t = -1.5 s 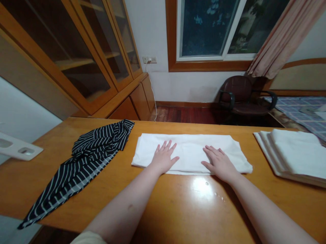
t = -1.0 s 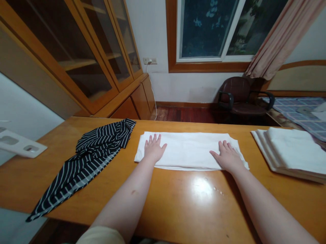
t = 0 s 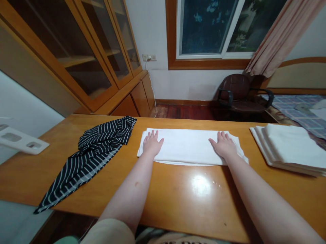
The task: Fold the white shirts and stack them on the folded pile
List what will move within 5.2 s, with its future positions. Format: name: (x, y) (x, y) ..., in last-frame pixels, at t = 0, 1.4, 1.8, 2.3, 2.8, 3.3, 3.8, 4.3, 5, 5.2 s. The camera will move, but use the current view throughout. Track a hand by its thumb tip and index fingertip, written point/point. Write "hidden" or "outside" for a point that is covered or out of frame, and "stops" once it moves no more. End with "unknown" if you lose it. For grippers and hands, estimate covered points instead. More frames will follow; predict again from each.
white shirt: (191, 147) (191, 147) (191, 147) (191, 147) (190, 150) (191, 151) (190, 152) (192, 151) (207, 149) (207, 148)
left hand: (163, 139)/(157, 132) (151, 147)/(148, 139) (209, 154)/(202, 141) (171, 149)/(170, 139) (152, 163)/(151, 153) (143, 164)/(133, 157) (145, 159)/(138, 152) (146, 163)/(139, 152) (184, 173)/(193, 158) (183, 173)/(190, 158)

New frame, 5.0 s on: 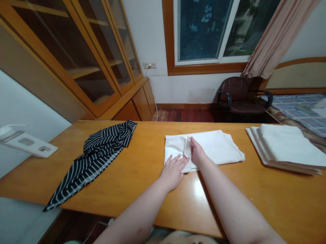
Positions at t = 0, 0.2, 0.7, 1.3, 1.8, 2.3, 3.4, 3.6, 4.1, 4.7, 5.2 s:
white shirt: (203, 149) (204, 148) (204, 149) (205, 148) (205, 148) (206, 149) (205, 150) (205, 150) (204, 149) (197, 152) (195, 156)
left hand: (181, 172)/(189, 158) (180, 172)/(187, 158) (174, 168)/(184, 159) (169, 166)/(181, 156) (181, 159)/(181, 162) (189, 152)/(185, 139) (173, 137)/(171, 130) (181, 145)/(180, 136) (173, 146)/(168, 138) (171, 147)/(169, 137) (178, 168)/(178, 167)
right hand: (189, 137)/(181, 138) (183, 143)/(184, 143) (186, 139)/(185, 142) (187, 136)/(188, 138) (188, 136)/(190, 137) (192, 133)/(194, 134) (187, 154)/(191, 144) (189, 154)/(192, 144) (194, 150)/(198, 150) (195, 166)/(189, 153) (203, 164)/(202, 158)

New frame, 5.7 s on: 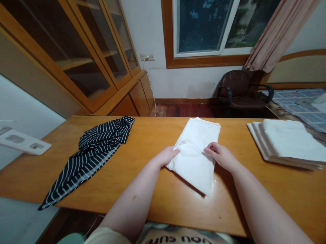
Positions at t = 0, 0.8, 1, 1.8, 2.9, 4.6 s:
left hand: (181, 151)/(182, 153) (179, 153)/(178, 153) (178, 154)/(174, 154) (206, 175)/(206, 164) (217, 192)/(211, 159) (183, 145)/(177, 136)
right hand: (206, 150)/(207, 152) (204, 150)/(202, 149) (205, 150)/(203, 149) (206, 149)/(208, 151) (205, 147)/(205, 144) (199, 150)/(199, 142)

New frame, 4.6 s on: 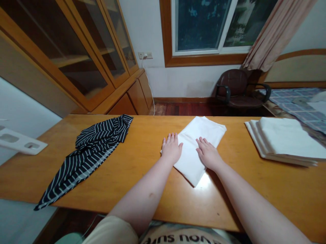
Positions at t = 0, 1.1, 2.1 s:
left hand: (181, 143)/(175, 134) (191, 167)/(188, 143) unknown
right hand: (198, 148)/(197, 140) (230, 135)/(233, 136) (214, 135)/(213, 133)

